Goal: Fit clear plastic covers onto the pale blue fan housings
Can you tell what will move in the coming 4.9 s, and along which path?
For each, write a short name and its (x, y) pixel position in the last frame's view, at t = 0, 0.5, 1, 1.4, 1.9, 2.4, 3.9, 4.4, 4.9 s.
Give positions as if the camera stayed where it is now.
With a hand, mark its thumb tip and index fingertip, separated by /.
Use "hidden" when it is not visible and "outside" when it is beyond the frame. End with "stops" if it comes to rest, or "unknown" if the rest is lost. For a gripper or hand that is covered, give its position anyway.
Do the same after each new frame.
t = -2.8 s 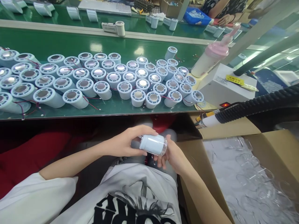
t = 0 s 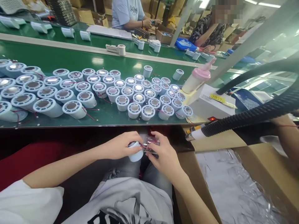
pale blue fan housing: (135, 151) (143, 152) (145, 150) (145, 154) (179, 142) (165, 151) (153, 159) (181, 143) (176, 138)
clear plastic cover: (151, 144) (148, 153) (149, 152) (150, 155) (181, 146) (170, 155) (158, 161) (182, 148) (178, 142)
left hand: (142, 148)/(144, 148) (142, 166)/(151, 143) (143, 158)/(150, 139) (140, 168)/(152, 140) (185, 141)/(184, 135) (159, 162)/(169, 141) (145, 176)/(160, 145) (182, 146)/(186, 135) (177, 140)/(180, 130)
right hand: (149, 152)/(145, 148) (154, 148)/(157, 158) (150, 162)/(149, 149) (151, 166)/(154, 149) (181, 151)/(185, 146) (167, 167)/(173, 153) (164, 147)/(149, 160) (186, 141)/(176, 148) (187, 140)/(179, 140)

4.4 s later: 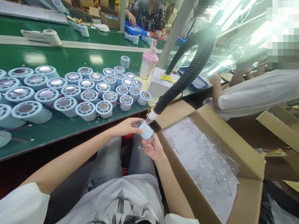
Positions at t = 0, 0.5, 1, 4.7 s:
pale blue fan housing: (145, 131) (140, 128) (151, 127) (95, 73)
clear plastic cover: (147, 134) (142, 131) (148, 130) hidden
pale blue fan housing: (66, 106) (66, 106) (66, 106) (38, 149)
left hand: (144, 133)/(148, 122) (138, 131)/(141, 120) (142, 133)/(143, 119) (46, 142)/(48, 136)
right hand: (150, 127)/(143, 137) (148, 126)/(143, 129) (148, 137)/(150, 127) (125, 172)/(116, 156)

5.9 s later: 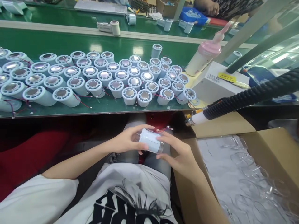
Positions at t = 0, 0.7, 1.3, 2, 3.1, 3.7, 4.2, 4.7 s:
pale blue fan housing: (150, 141) (150, 146) (150, 146) (151, 144) hidden (150, 40) stops
pale blue fan housing: (95, 88) (95, 88) (95, 88) (95, 88) (95, 88) (85, 85) (97, 110) (133, 153)
clear plastic cover: hidden hidden hidden hidden hidden hidden (166, 152) (151, 139)
left hand: (149, 149)/(156, 129) (144, 161)/(156, 132) (143, 162)/(156, 134) (147, 154)/(155, 131) unknown
right hand: (156, 154)/(156, 139) (160, 152)/(158, 138) (163, 135)/(154, 146) (157, 155)/(157, 141) (257, 187)/(247, 175) unknown

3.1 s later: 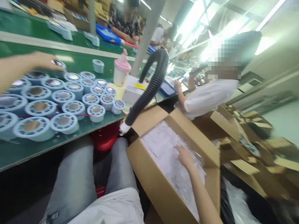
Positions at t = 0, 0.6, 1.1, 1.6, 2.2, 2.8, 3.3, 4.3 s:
pale blue fan housing: (64, 123) outside (9, 173) (79, 199) (91, 173) (96, 173) (96, 181) (95, 184)
clear plastic cover: hidden hidden (110, 181) (91, 176) (84, 186) (90, 182) (90, 189) (94, 189)

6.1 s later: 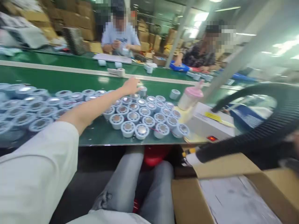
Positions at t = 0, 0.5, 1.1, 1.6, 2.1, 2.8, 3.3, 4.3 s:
pale blue fan housing: (142, 90) (176, 98) stops
pale blue fan housing: hidden (73, 123) (112, 176) (136, 182) (144, 185) (146, 188) (146, 190) (169, 172)
clear plastic cover: hidden hidden (155, 198) (153, 174) (151, 186) (152, 189) (152, 191) (171, 175)
left hand: (141, 88)/(140, 84) (88, 124)/(77, 123) (122, 151)/(124, 160) (144, 176)/(146, 177) (142, 202)/(153, 171) (138, 209)/(153, 170) (138, 209)/(154, 173) (163, 181)/(172, 152)

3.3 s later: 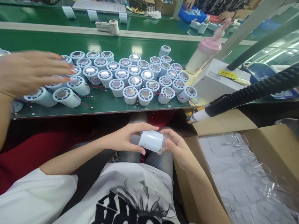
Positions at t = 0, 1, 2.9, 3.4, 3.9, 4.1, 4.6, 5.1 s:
pale blue fan housing: (151, 141) (172, 129) hidden (149, 46) stops
clear plastic cover: (157, 142) (173, 132) hidden hidden hidden hidden hidden hidden
pale blue fan housing: (66, 97) (66, 97) hidden (62, 99) (94, 120) (131, 141) (151, 135) (153, 136)
clear plastic cover: hidden hidden hidden hidden (161, 150) (152, 134) (156, 138) (157, 138)
left hand: (145, 155)/(158, 129) (166, 136)/(176, 113) unknown
right hand: (163, 138)/(160, 135) (177, 127)/(165, 130) (218, 131)/(222, 128) unknown

